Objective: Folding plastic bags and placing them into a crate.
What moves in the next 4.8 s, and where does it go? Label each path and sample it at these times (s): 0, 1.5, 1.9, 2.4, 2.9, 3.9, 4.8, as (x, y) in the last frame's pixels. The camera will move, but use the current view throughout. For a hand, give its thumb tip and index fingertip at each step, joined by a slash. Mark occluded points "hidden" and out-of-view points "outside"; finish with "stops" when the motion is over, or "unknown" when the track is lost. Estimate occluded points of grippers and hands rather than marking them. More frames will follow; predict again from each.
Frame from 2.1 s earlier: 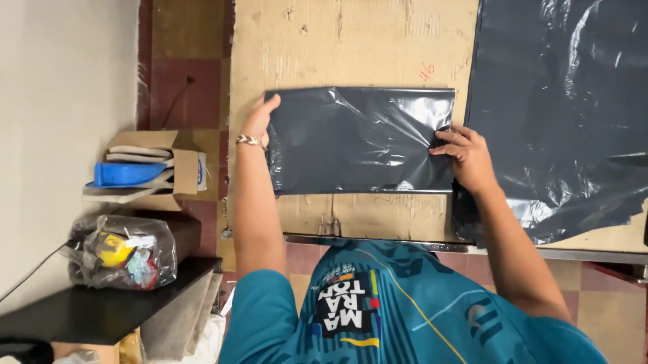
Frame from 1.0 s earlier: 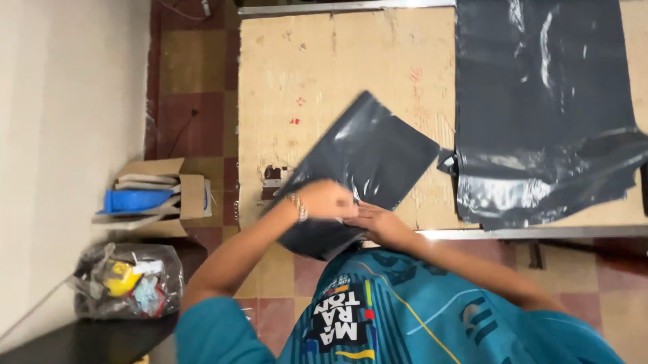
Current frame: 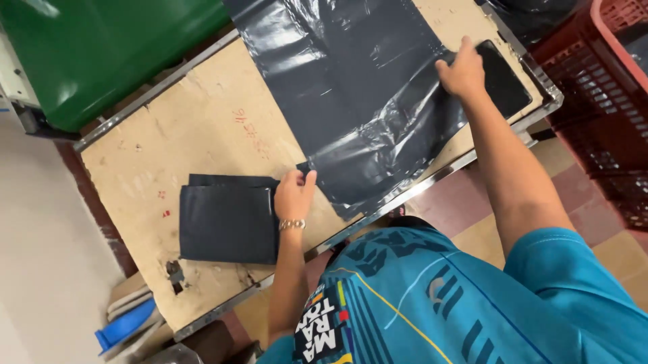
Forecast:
bunch of black plastic bags: (344, 86) (362, 66) (372, 106) (381, 117) (382, 134) (370, 133) (372, 122)
left hand: (310, 176)/(303, 183) (288, 154)/(297, 149) (321, 188)/(318, 173) (345, 201)/(327, 171) (411, 232)/(414, 220) (429, 236)/(432, 220) (391, 185)/(399, 174)
right hand: (438, 62)/(465, 39) (419, 1)/(420, 3) (438, 119)/(453, 78) (389, 179)/(378, 165) (376, 131)/(364, 119) (359, 226)/(367, 230) (464, 195)/(435, 196)

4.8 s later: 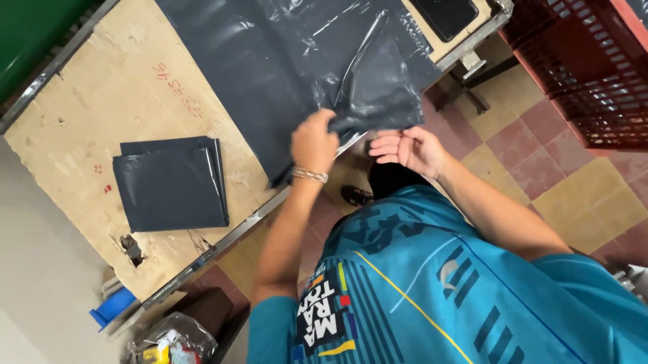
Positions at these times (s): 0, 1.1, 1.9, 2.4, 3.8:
bunch of black plastic bags: (299, 61) outside outside (281, 39) (256, 30)
left hand: (326, 130)/(333, 116) (319, 124)/(319, 120) (327, 91)/(321, 56) (359, 110)/(336, 71) (101, 45)/(127, 33)
right hand: (404, 131)/(376, 136) outside outside (354, 13)/outside outside

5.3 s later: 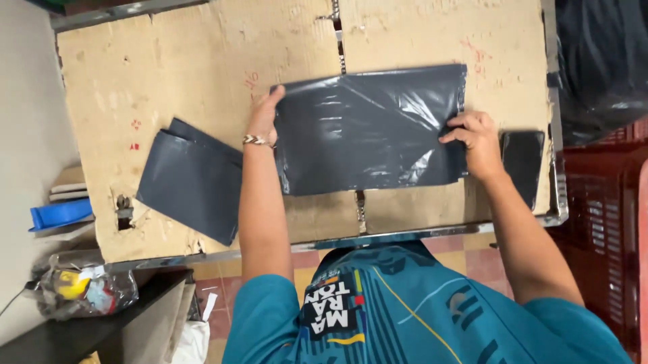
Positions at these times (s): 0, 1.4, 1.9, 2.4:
bunch of black plastic bags: (370, 129) (424, 146) (205, 166) (204, 178)
left hand: (271, 85)/(271, 84) (392, 122)/(385, 108) (141, 176)/(123, 173) (181, 152)/(160, 142)
right hand: (448, 133)/(443, 139) (437, 186)/(433, 189) (262, 188)/(269, 169) (226, 195)/(242, 172)

